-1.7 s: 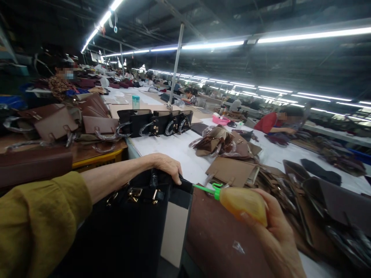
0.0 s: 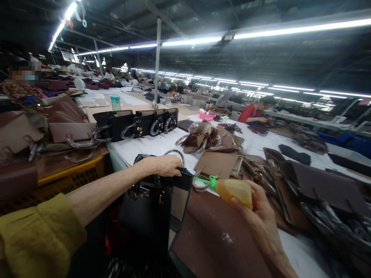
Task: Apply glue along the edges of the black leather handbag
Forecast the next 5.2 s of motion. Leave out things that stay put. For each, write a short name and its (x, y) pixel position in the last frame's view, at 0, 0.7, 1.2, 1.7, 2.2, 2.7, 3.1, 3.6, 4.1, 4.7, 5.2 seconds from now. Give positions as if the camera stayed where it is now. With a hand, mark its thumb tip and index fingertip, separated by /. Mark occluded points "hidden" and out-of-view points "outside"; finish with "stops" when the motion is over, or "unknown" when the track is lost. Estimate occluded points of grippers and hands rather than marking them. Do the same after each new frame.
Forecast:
black leather handbag with beige side panel: (154, 207) (153, 209) (153, 209) (153, 211) (154, 211) (155, 211) (155, 209) (156, 208) (169, 195) (162, 215) (161, 225)
glue squeeze bottle with green nozzle: (233, 192) (227, 190) (226, 188) (225, 195) (222, 207) (218, 223) (216, 236) (214, 249) (239, 232) (226, 222) (226, 229)
left hand: (180, 175)/(177, 176) (179, 176)/(178, 176) (179, 176)/(177, 176) (179, 177)/(177, 176) (179, 177)/(178, 176) (179, 177)/(178, 177) (178, 178)/(177, 178) (178, 176)/(177, 176) (186, 183)/(192, 176) (180, 192)/(181, 195) (177, 202)/(181, 207)
right hand: (233, 197)/(242, 183) (228, 193)/(234, 182) (227, 193)/(234, 181) (226, 199)/(232, 186) (223, 212)/(228, 197) (219, 227)/(223, 212) (217, 239)/(220, 224) (216, 253)/(218, 234) (245, 232)/(241, 221) (228, 221)/(232, 215) (229, 226)/(229, 222)

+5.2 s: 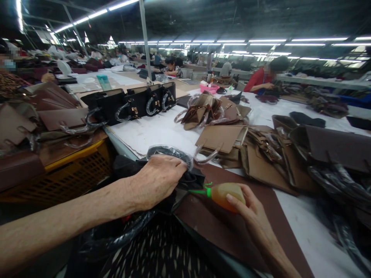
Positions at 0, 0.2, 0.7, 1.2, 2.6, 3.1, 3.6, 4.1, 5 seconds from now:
black leather handbag with beige side panel: (158, 197) (157, 198) (156, 202) (156, 202) (154, 206) (153, 208) (151, 209) (150, 209) (153, 202)
glue squeeze bottle with green nozzle: (227, 195) (225, 195) (226, 195) (228, 195) (226, 206) (226, 220) (228, 220) (227, 229) (221, 198)
left hand: (173, 175)/(178, 179) (175, 176)/(180, 180) (171, 182)/(176, 185) (171, 186)/(177, 188) (170, 188)/(177, 187) (168, 187)/(176, 188) (168, 187)/(175, 188) (168, 187)/(177, 187) (168, 181)/(176, 183)
right hand: (229, 193)/(231, 189) (227, 196)/(232, 188) (228, 194)/(232, 188) (230, 190)/(230, 191) (228, 201)/(227, 200) (230, 215)/(224, 209) (230, 213)/(225, 211) (231, 222)/(225, 217) (222, 200)/(229, 190)

